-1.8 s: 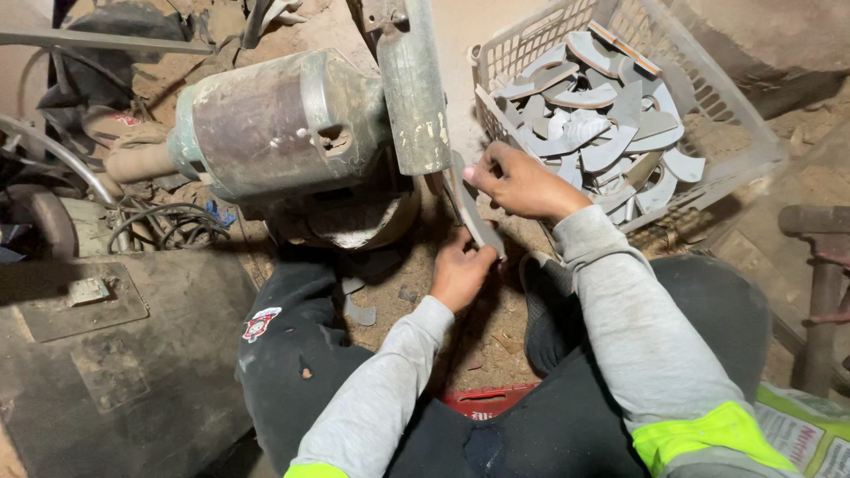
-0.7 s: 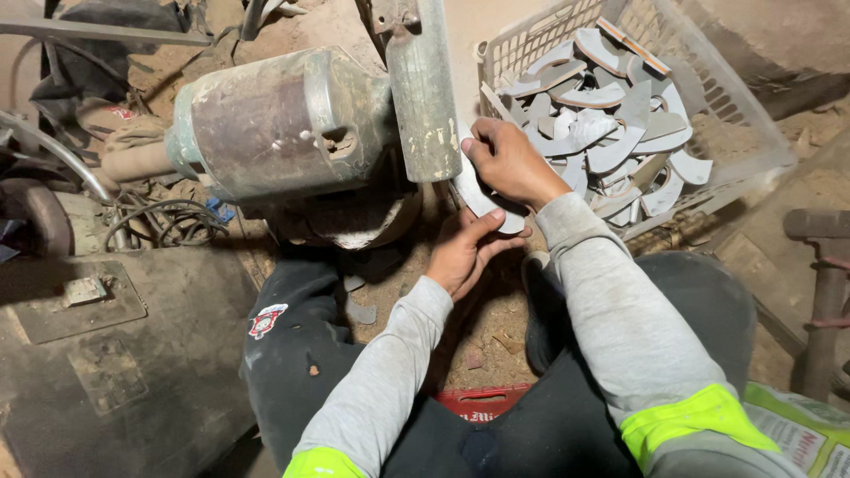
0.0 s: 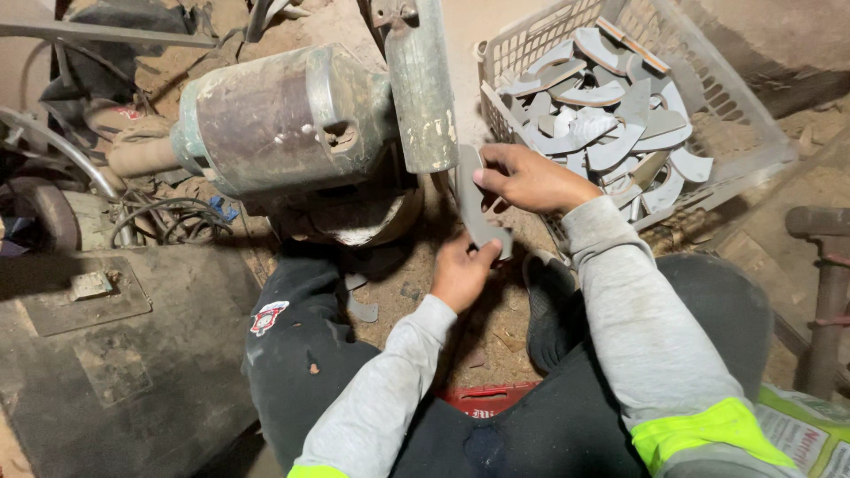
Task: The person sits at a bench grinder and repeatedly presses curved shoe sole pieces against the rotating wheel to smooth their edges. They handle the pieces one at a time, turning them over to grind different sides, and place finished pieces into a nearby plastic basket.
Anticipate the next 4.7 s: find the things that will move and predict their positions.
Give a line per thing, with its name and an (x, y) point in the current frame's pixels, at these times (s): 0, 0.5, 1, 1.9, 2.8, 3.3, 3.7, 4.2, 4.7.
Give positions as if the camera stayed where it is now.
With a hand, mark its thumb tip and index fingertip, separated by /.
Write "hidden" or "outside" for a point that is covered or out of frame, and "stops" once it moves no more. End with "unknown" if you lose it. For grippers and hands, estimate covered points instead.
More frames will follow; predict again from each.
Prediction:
curved grey sole piece: (473, 210) (476, 188) (474, 207) (470, 227) (470, 221) (468, 195) (460, 170) (454, 177) (452, 182)
left hand: (496, 244)/(494, 235) (494, 204)/(502, 194) (497, 228)/(510, 220) (459, 239)/(454, 232) (480, 238)/(487, 236) (483, 235)/(462, 205) (467, 211)/(459, 207) (463, 203)/(460, 201) (459, 204)/(460, 201)
right hand: (474, 176)/(479, 177) (464, 136)/(473, 143) (466, 160)/(479, 161) (491, 235)/(488, 222) (481, 224)/(488, 225) (472, 194)/(480, 185) (467, 182)/(469, 166) (461, 173)/(464, 158) (461, 175)/(465, 160)

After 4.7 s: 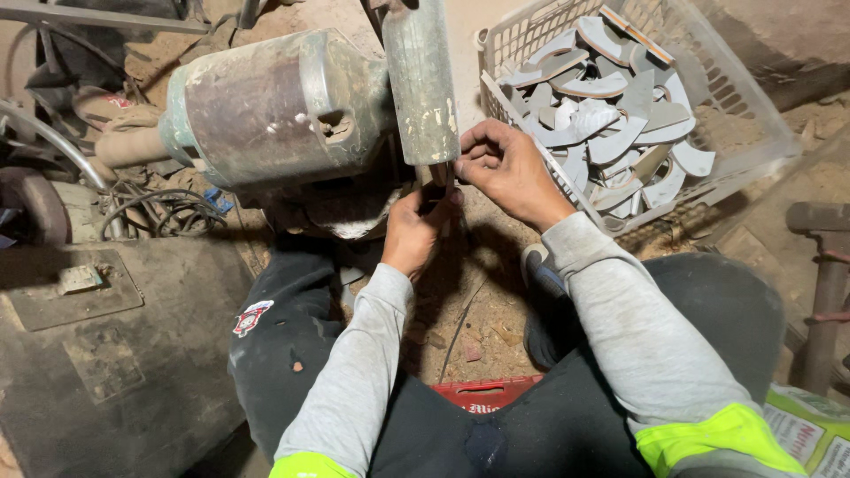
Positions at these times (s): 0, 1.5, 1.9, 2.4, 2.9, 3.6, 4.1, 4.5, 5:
curved grey sole piece: (450, 175) (452, 209) (463, 203) (453, 203) (458, 192) (457, 199) (462, 188) (463, 209) (461, 186)
left hand: (458, 197)/(458, 194) (460, 254)/(457, 230) (464, 249)/(446, 219) (464, 245)/(458, 219) (463, 239)/(450, 209) (467, 247)/(459, 221) (468, 236)/(452, 204) (470, 251)/(454, 219) (469, 216)/(461, 201)
right hand: (460, 168)/(463, 152) (463, 224)/(459, 200) (470, 224)/(468, 204) (463, 207)/(460, 187) (466, 201)/(468, 182) (466, 206)/(471, 191) (469, 203)/(470, 182) (478, 231)/(472, 205) (468, 179)/(466, 156)

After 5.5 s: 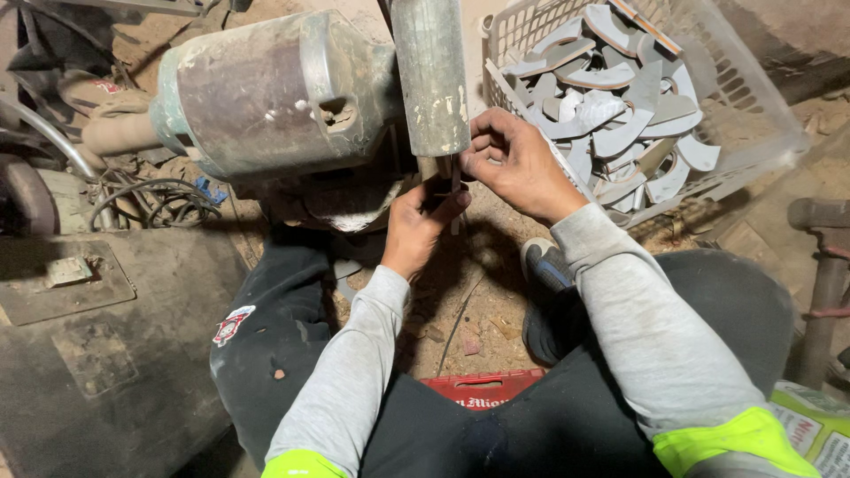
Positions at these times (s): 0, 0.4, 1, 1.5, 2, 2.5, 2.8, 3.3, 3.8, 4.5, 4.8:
curved grey sole piece: (456, 183) (458, 208) (458, 187) (453, 183) (457, 239) (479, 222) (474, 186) (458, 181) (456, 195) (457, 184) (455, 188)
left hand: (464, 199)/(461, 191) (469, 260)/(450, 228) (467, 215)/(460, 198) (460, 200)/(461, 189) (474, 281)/(458, 242) (463, 271)/(461, 239) (483, 235)/(459, 204) (468, 215)/(462, 187) (466, 227)/(464, 208) (465, 214)/(464, 195) (461, 221)/(461, 199)
right hand: (467, 162)/(469, 144) (472, 230)/(474, 211) (467, 173)/(467, 159) (462, 153)/(464, 141) (469, 256)/(470, 237) (492, 221)/(491, 186) (503, 165)/(512, 163) (467, 167)/(468, 145) (461, 177)/(463, 162) (465, 163)/(466, 143) (466, 167)/(467, 148)

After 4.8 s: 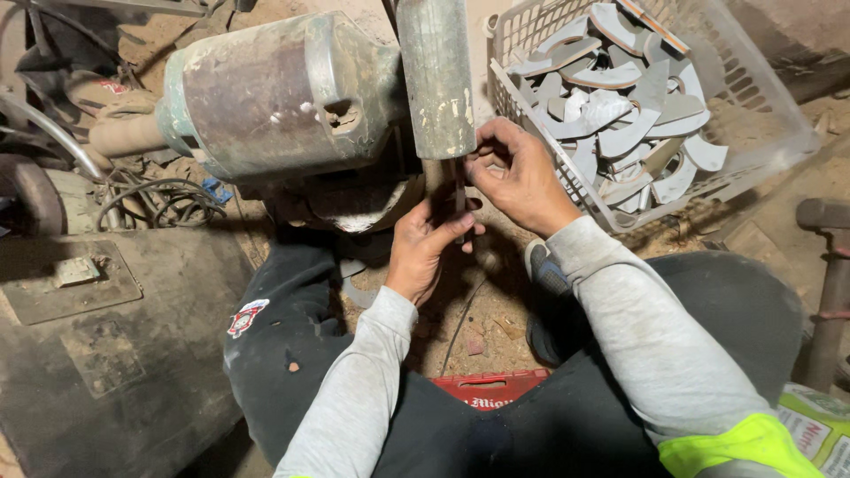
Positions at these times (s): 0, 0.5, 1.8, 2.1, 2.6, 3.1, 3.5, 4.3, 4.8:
curved grey sole piece: (460, 189) (474, 164) (473, 182) (460, 185) (456, 226) (461, 202) (463, 229) (460, 220) (467, 197)
left hand: (465, 221)/(466, 200) (478, 223)/(463, 191) (484, 236)/(456, 202) (472, 220)/(465, 197) (464, 271)/(449, 244) (468, 229)/(464, 206) (478, 273)/(460, 249) (466, 240)/(464, 234) (478, 250)/(459, 221)
right hand: (471, 167)/(472, 148) (481, 176)/(480, 141) (480, 192)/(478, 163) (467, 169)/(470, 150) (464, 232)/(461, 215) (476, 169)/(477, 158) (474, 231)/(472, 221) (473, 187)/(472, 179) (474, 195)/(474, 168)

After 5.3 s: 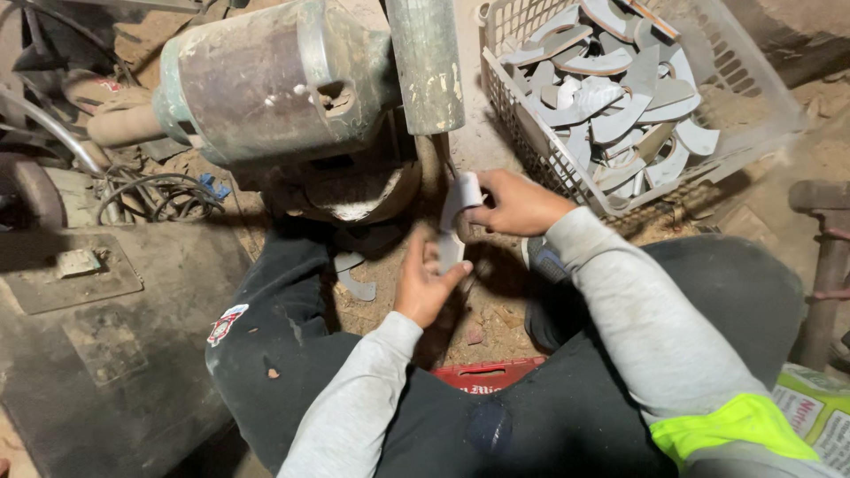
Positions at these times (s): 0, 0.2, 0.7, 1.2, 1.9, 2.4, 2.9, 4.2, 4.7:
curved grey sole piece: (453, 219) (440, 210) (508, 219) (483, 225) (486, 213) (481, 237) (524, 151) (592, 97) (592, 97)
curved grey sole piece with orange layer: (347, 262) (347, 262) (347, 262) (347, 262) (347, 262) (355, 256) (420, 278) (479, 181) (481, 169)
left hand: (467, 263)/(439, 230) (443, 251)/(409, 217) (515, 268)/(484, 233) (485, 306)/(479, 289) (383, 254)/(376, 254) (366, 267)/(353, 250) (440, 282)/(417, 262) (491, 197)/(503, 198) (489, 180)/(500, 174)
right hand: (467, 217)/(465, 198) (477, 205)/(478, 180) (521, 172)/(517, 188) (492, 209)/(496, 197) (507, 223)/(508, 198) (497, 245)/(492, 237) (532, 166)/(537, 139) (465, 137)/(477, 146) (464, 120)/(481, 134)

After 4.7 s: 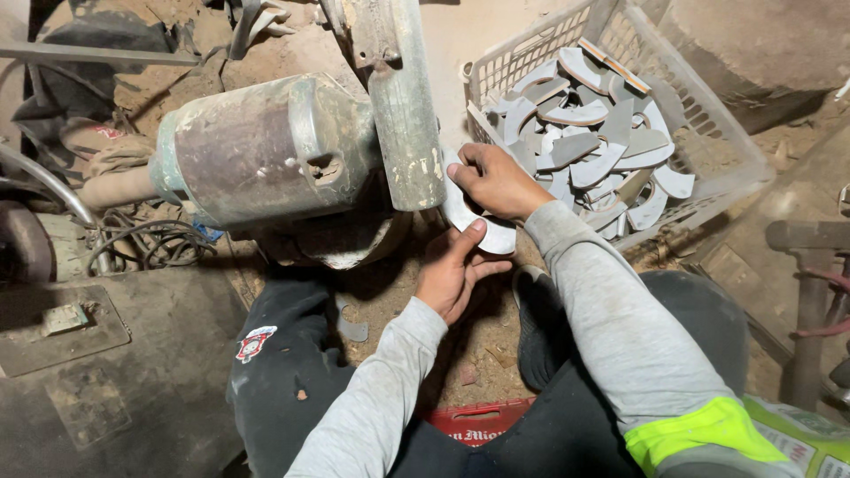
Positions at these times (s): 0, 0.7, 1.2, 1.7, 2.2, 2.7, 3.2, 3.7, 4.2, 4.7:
curved grey sole piece with orange layer: (467, 222) (467, 239) (470, 225) (466, 221) (463, 247) (482, 218) (468, 215) (468, 216) (465, 237) (467, 211)
left hand: (477, 227)/(488, 220) (487, 281)/(481, 278) (482, 235)/(491, 228) (476, 232)/(486, 222) (468, 289)/(465, 277) (473, 262)/(448, 235) (458, 250)/(466, 253) (453, 250)/(465, 253) (457, 284)/(451, 283) (452, 244)/(463, 247)
right hand: (451, 170)/(469, 182) (471, 216)/(465, 212) (452, 172)/(469, 180) (449, 168)/(464, 175) (470, 231)/(468, 209) (480, 193)/(481, 188) (455, 180)/(455, 181) (455, 181)/(457, 185) (469, 217)/(458, 204) (451, 179)/(454, 181)

